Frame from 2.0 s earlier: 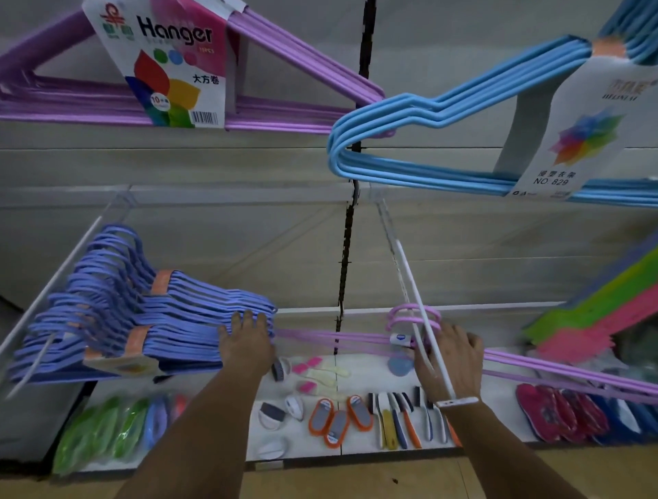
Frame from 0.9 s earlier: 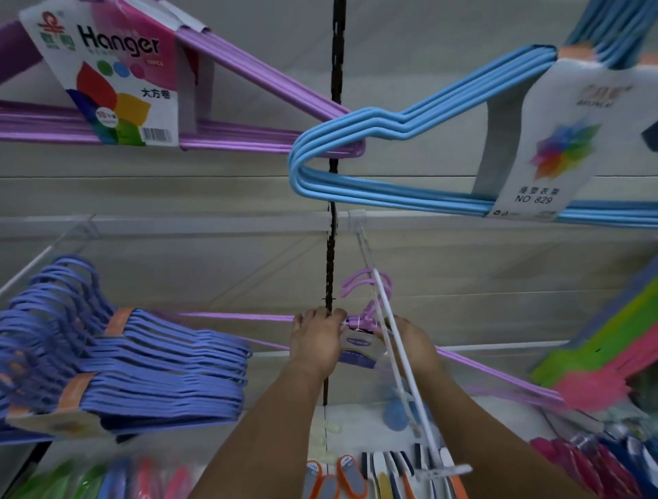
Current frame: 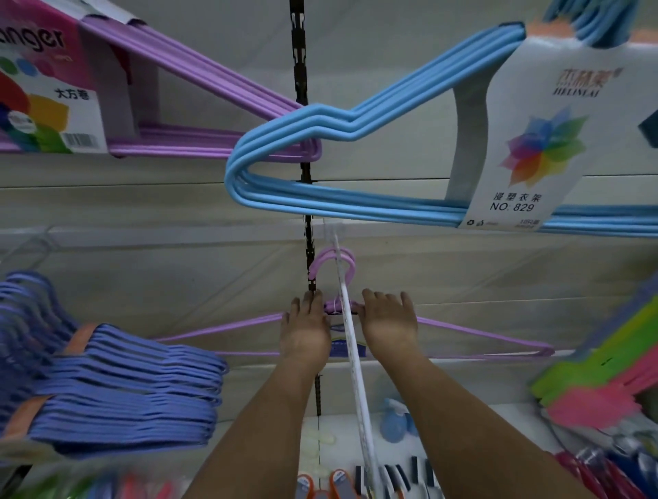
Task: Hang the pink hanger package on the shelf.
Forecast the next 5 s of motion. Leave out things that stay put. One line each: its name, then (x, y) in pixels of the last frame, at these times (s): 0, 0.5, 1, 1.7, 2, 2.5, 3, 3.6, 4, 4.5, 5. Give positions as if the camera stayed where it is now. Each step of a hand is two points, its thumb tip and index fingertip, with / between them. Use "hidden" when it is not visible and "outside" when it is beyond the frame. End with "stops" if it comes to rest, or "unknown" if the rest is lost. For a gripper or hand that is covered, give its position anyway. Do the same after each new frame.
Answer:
left hand: (316, 318)/(313, 285) (346, 382)/(327, 365) outside/(477, 470) unknown
right hand: (362, 306)/(368, 302) (420, 363)/(427, 339) outside unknown

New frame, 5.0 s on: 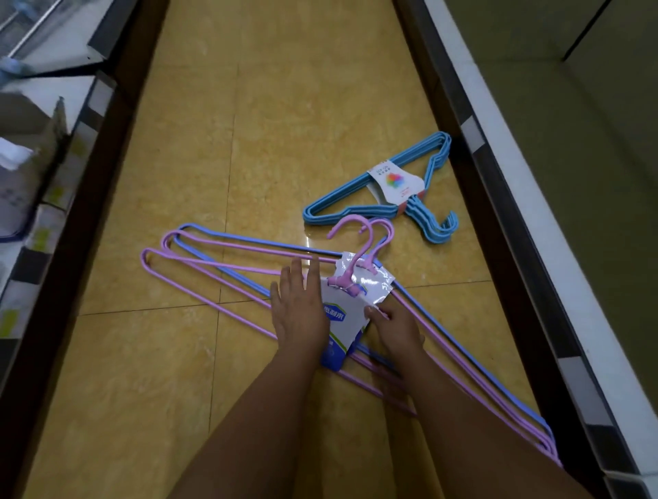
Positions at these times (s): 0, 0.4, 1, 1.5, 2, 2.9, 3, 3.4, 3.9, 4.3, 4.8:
pink hanger package: (339, 316) (324, 315) hidden hidden hidden hidden hidden hidden hidden hidden hidden
left hand: (312, 295)/(309, 255) (272, 278)/(286, 271) unknown

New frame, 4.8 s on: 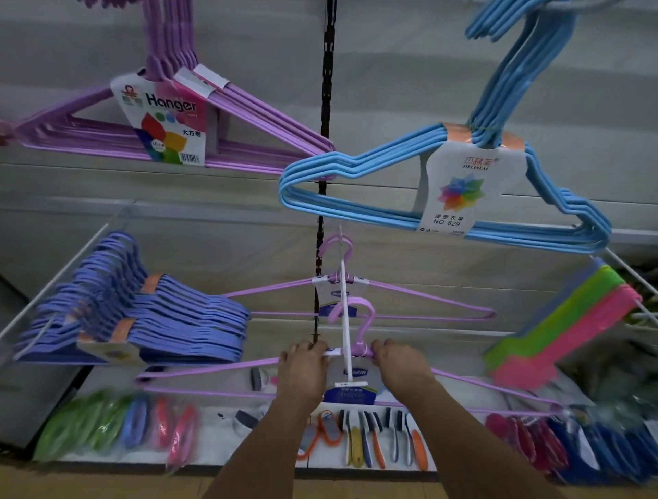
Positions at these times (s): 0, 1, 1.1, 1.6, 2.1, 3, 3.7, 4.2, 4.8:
pink hanger package: (355, 371) (350, 366) (349, 365) (345, 358) (356, 367) (378, 350) (348, 328) (344, 315) (339, 307)
bunch of periwinkle blue hangers: (136, 312) (136, 312) (136, 312) (137, 311) (135, 312) (124, 319) (140, 311) stops
left hand: (325, 350)/(327, 341) (296, 351)/(294, 331) (275, 345)/(273, 330) (240, 335)/(238, 316) (239, 338)/(231, 313) (226, 340)/(220, 323) (324, 313)/(324, 300) (318, 291)/(316, 281) (321, 287)/(316, 268)
right hand: (381, 353)/(377, 345) (356, 343)/(360, 337) (354, 343)/(358, 336) (339, 345)/(350, 352) (348, 356)/(349, 353) (369, 332)/(373, 338) (339, 298)/(351, 315) (351, 294)/(349, 290) (353, 281)/(360, 280)

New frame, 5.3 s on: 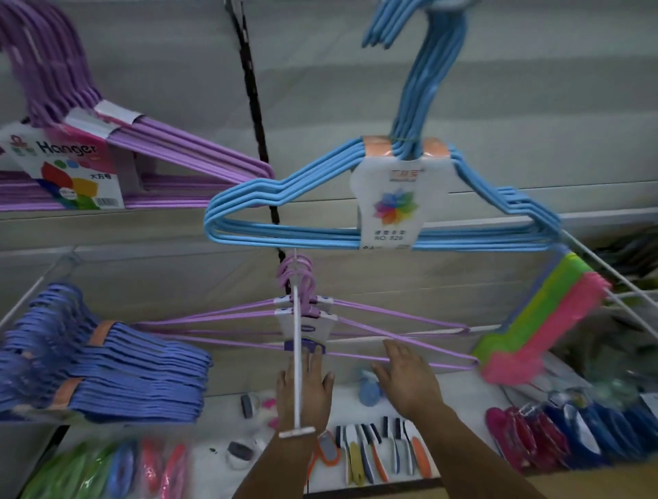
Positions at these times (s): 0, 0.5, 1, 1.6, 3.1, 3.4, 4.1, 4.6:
left hand: (329, 372)/(316, 346) (467, 439)/(448, 394) outside outside outside outside outside outside
right hand: (373, 357)/(384, 334) (539, 469)/(560, 447) outside unknown

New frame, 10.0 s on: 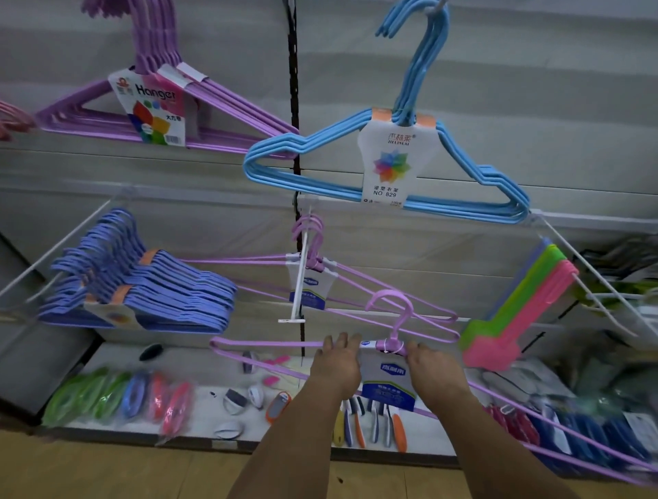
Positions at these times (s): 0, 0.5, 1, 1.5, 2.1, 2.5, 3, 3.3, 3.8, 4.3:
pink hanger package: (390, 374) (384, 340) (347, 318) (344, 300) (344, 283) (348, 310) (341, 299) (326, 295) (310, 291) (307, 293)
bunch of periwinkle blue hangers: (134, 283) (134, 283) (134, 283) (134, 283) (134, 283) (134, 283) (132, 279) (126, 277) (135, 266) (135, 266)
left hand: (354, 357)/(357, 332) (352, 332)/(350, 300) (321, 315)/(319, 286) (305, 310)/(301, 281) (300, 296)/(298, 269) (261, 285)/(260, 274) (218, 289)/(213, 272) (216, 300)/(205, 283) (275, 277)/(272, 257) (275, 294)/(273, 283)
right hand: (416, 353)/(411, 347) (409, 321)/(402, 315) (370, 302)/(364, 295) (371, 322)/(363, 300) (369, 300)/(361, 280) (367, 320)/(365, 305) (356, 298)/(356, 293) (342, 287)/(345, 295) (341, 297)/(332, 291) (334, 312)/(325, 292)

